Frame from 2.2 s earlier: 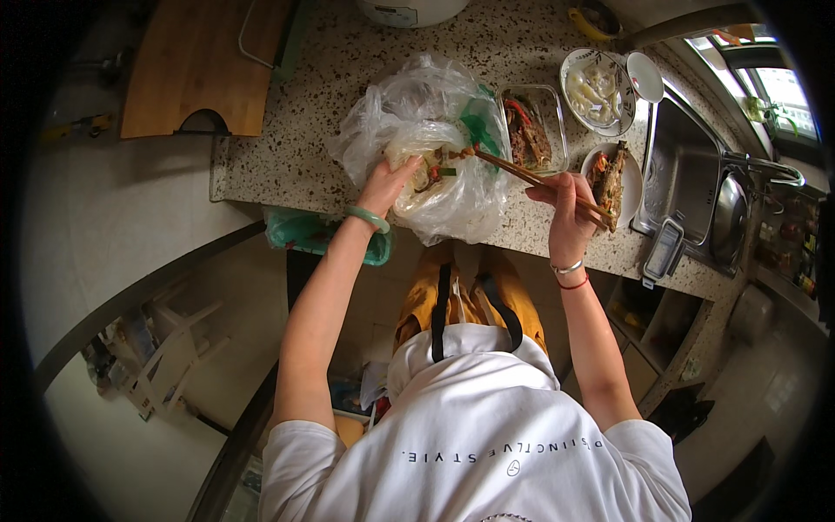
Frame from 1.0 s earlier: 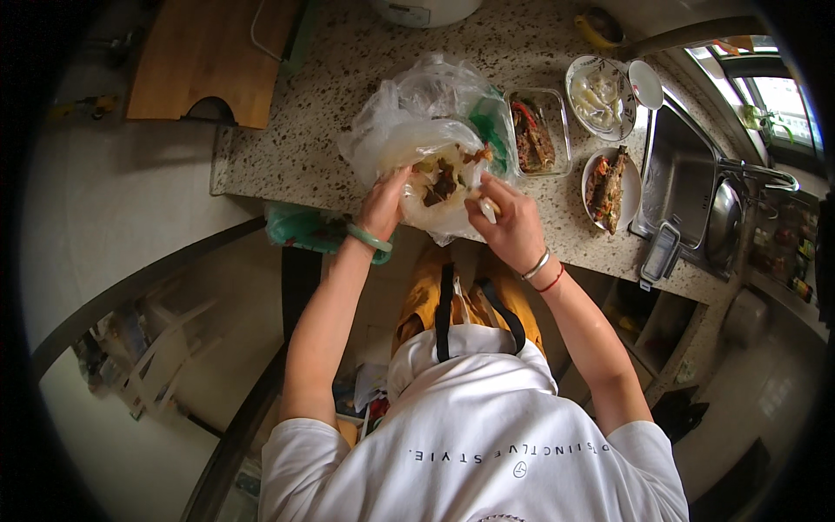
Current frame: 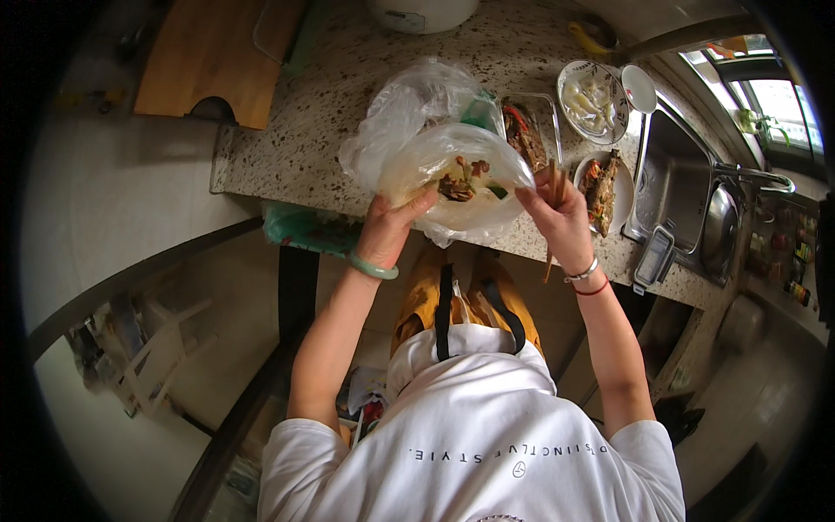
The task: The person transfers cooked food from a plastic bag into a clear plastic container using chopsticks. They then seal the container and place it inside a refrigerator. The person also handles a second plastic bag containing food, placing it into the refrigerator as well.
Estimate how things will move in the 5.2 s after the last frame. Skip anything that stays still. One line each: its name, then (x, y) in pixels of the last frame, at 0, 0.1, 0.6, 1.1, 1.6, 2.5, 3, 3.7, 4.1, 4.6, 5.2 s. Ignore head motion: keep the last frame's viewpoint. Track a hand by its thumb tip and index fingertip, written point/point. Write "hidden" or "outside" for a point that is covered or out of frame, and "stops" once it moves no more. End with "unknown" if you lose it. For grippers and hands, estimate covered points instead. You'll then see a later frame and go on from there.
pair of wooden chopsticks: (556, 209) (579, 221) (628, 261) (591, 244) (588, 242) (616, 227) (591, 216) (577, 275) (583, 196) (637, 243) (593, 165)
small clear plastic bag with sauce and vegetable bits: (457, 183) (478, 189) (558, 228) (527, 213) (527, 228) (550, 227) (537, 204) (547, 203) (529, 205) (525, 194) (532, 191)
left hand: (431, 194)/(427, 166) (442, 206)/(439, 172) (527, 238)/(532, 221) (508, 213)/(511, 204) (486, 211)/(508, 211) (532, 207)/(548, 196) (518, 190)/(536, 174) (501, 192)/(528, 187) (496, 195)/(527, 187) (488, 178)/(514, 169) (508, 181)/(520, 171)
right hand: (519, 192)/(528, 195) (546, 199)/(553, 199) (607, 238)/(608, 235) (562, 213)/(567, 211) (568, 234)/(562, 223) (600, 222)/(584, 211) (571, 226)/(586, 200) (543, 268)/(543, 242) (566, 200)/(575, 203) (643, 198)/(621, 208) (624, 162)/(602, 163)

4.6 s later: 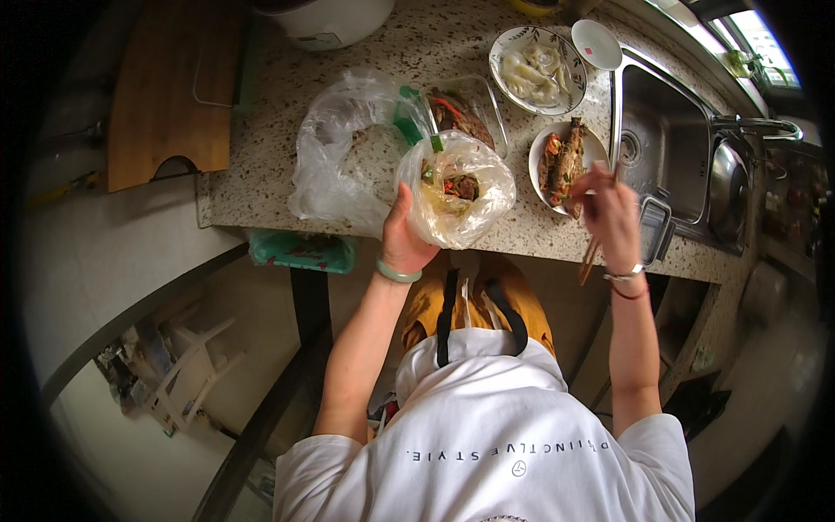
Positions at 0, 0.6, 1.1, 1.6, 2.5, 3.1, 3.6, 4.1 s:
pair of wooden chopsticks: (600, 224) (540, 141) (542, 159) (529, 163) (532, 160) (540, 131) (534, 129) (536, 138)
small clear plastic bag with sauce and vegetable bits: (455, 189) (467, 184) (437, 160) (443, 163) (443, 158) (442, 193) (445, 200) hidden
left hand: (404, 182)/(445, 163) (432, 180)/(457, 164) (404, 158)/(428, 147) (411, 156)/(435, 149) (403, 153)/(429, 144) (409, 188)/(434, 180) (413, 195)/(439, 187) unknown
right hand: (600, 170)/(576, 186) (576, 131)/(554, 137) (596, 146)/(571, 150) (572, 145)/(548, 154) (582, 144)/(557, 150) (583, 119)/(558, 124) (565, 119)/(545, 122) (557, 130)/(544, 135)

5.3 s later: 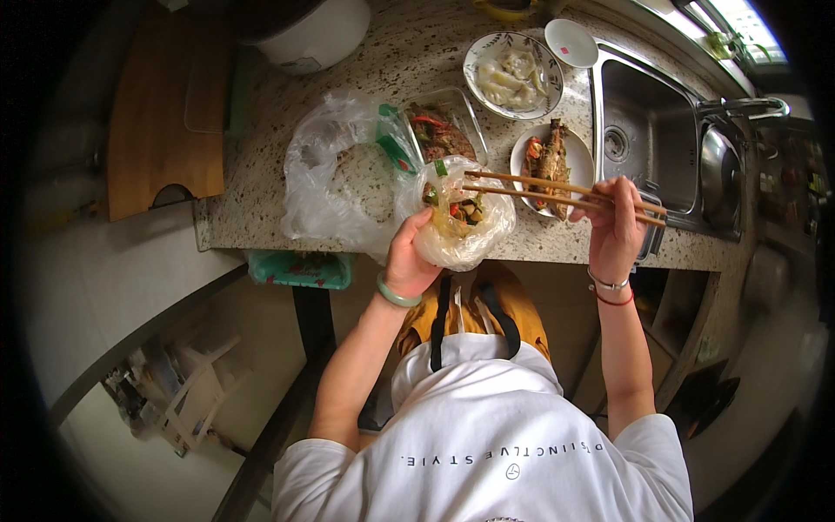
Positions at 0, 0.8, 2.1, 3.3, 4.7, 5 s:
pair of wooden chopsticks: (565, 194) (611, 262) (601, 237) (612, 209) (523, 211) (504, 196)
small clear plastic bag with sauce and vegetable bits: (462, 213) (518, 224) (508, 193) (508, 184) (407, 167) (406, 156)
left hand: (424, 210)/(454, 201) (491, 210)/(515, 205) (492, 182)/(501, 174) (488, 166)/(499, 163) (359, 174)/(379, 154) (362, 156)/(381, 141)
right hand: (628, 185)/(607, 186) (645, 261)/(627, 263) (615, 245)/(610, 242) (635, 220)/(622, 216) (532, 235)/(534, 216) (509, 212)/(510, 198)

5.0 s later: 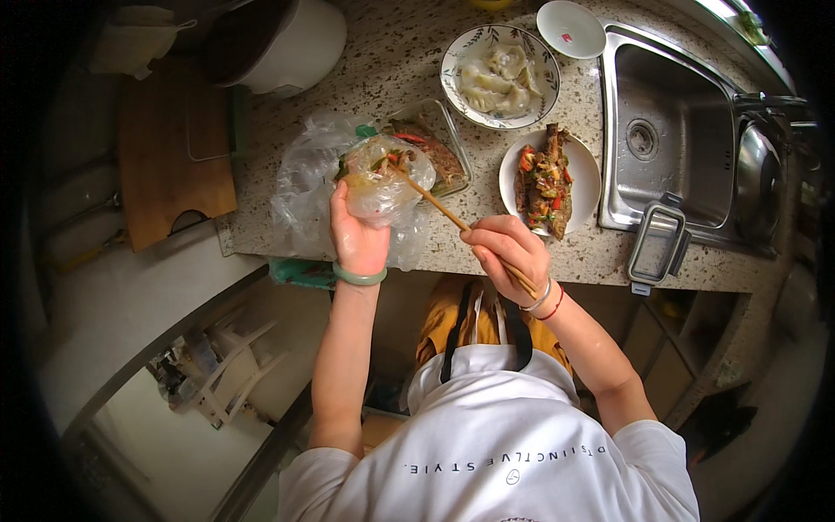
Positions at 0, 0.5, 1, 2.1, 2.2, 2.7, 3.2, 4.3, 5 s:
pair of wooden chopsticks: (467, 230) (478, 184) (469, 197) (477, 162) (473, 161) (475, 176) (503, 168) (528, 226) (395, 298)
small clear plastic bag with sauce and vegetable bits: (385, 177) (383, 172) (379, 171) (366, 180) (364, 179) (361, 177) (371, 181) (408, 231) (346, 286)
left hand: (339, 183)/(361, 164) (335, 170)/(357, 152) (333, 173)/(352, 151) (321, 185)/(337, 157) (321, 186)/(337, 158) (322, 183)/(333, 154) (316, 193)/(335, 161) (398, 236)/(395, 207) (336, 288)/(330, 267)
right hand: (475, 245)/(471, 233) (492, 191)/(487, 185) (486, 208)/(480, 201) (502, 160)/(490, 164) (493, 162)/(482, 162) (488, 182)/(484, 182) (558, 170)/(532, 166) (583, 212)/(554, 222) (411, 290)/(404, 296)

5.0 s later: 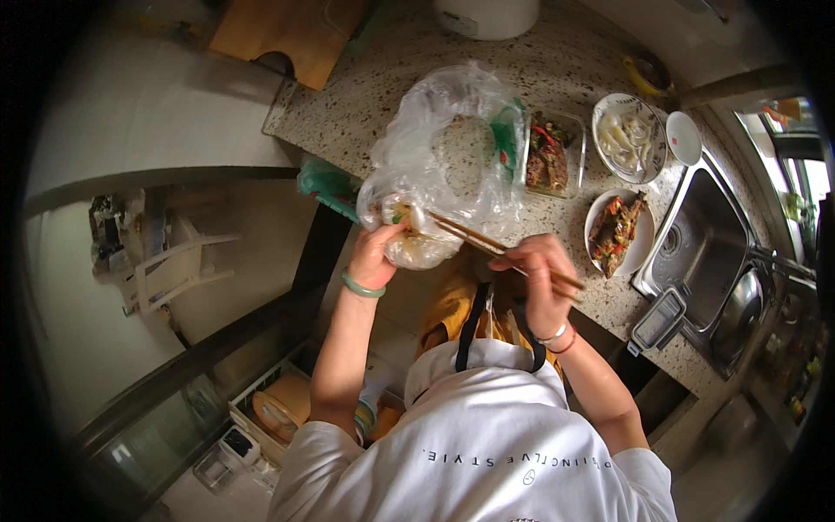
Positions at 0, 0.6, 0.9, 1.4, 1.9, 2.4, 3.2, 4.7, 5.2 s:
pair of wooden chopsticks: (504, 253) (389, 232) (367, 234) (380, 229) (380, 234) (572, 220) (635, 279) stops
small clear plastic bag with sauce and vegetable bits: (411, 224) (366, 221) (366, 219) (375, 202) (353, 198) stops
clear plastic bag with brown meat pieces: hidden hidden hidden hidden hidden hidden hidden (456, 95) (425, 91)
large clear plastic bag with green print: (450, 150) (450, 150) (450, 150) (450, 150) (450, 150) (450, 150) (450, 150) (450, 150) (454, 134)
left hand: (401, 221)/(402, 198) (354, 221)/(359, 207) (354, 215)/(357, 206) (356, 187)/(365, 185) (359, 196)/(371, 196) (506, 196)/(539, 200) (634, 298)/(648, 279) (435, 135)/(425, 114) (417, 115)/(420, 102)
right hand: (527, 253)/(512, 256) (395, 227)/(392, 228) (379, 234)/(374, 231) (373, 225)/(370, 220) (379, 226)/(374, 220) (549, 261)/(550, 246) (595, 296)/(607, 281) (486, 132)/(489, 110) (468, 100)/(493, 85)

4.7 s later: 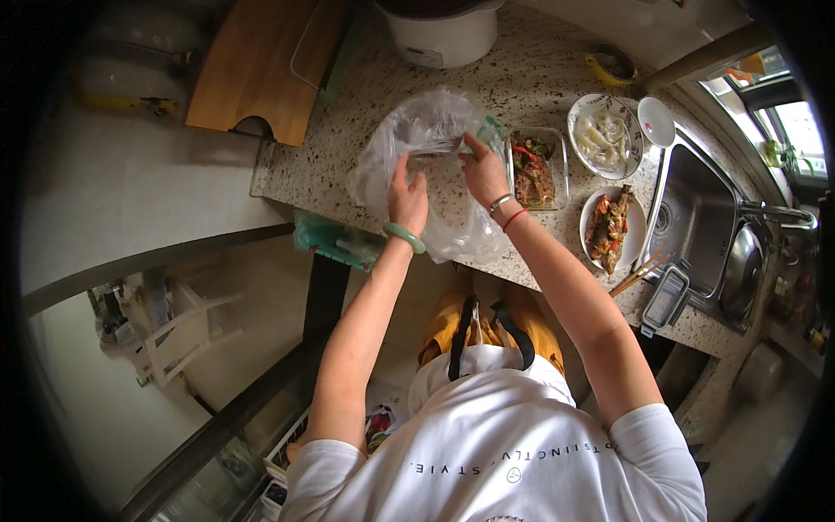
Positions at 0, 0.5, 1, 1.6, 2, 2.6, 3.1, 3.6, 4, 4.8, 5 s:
clear plastic bag with brown meat pieces: (431, 130) (401, 133) (404, 137) (428, 156) (421, 169) (420, 160) (427, 164) (427, 170) (427, 169) (417, 174) (422, 174)
large clear plastic bag with green print: (437, 183) (438, 170) (426, 206) stops
left hand: (419, 175)/(405, 155) (399, 159)/(399, 145) (386, 176)/(391, 161) (388, 166)/(394, 159) (367, 164)/(375, 149) (373, 155)/(383, 155) (396, 171)/(397, 163) (377, 161)/(381, 161) (392, 152)/(391, 150) (381, 156)/(393, 151) (387, 154)/(394, 155)
right hand: (466, 160)/(464, 137) (444, 135)/(464, 113) (423, 141)/(444, 126) (473, 143)/(470, 134) (464, 168)/(462, 162) (455, 166)/(459, 161) (474, 162)/(467, 154) (469, 169)/(470, 163) (475, 152)/(470, 148) (454, 158)/(451, 142) (457, 150)/(456, 141)

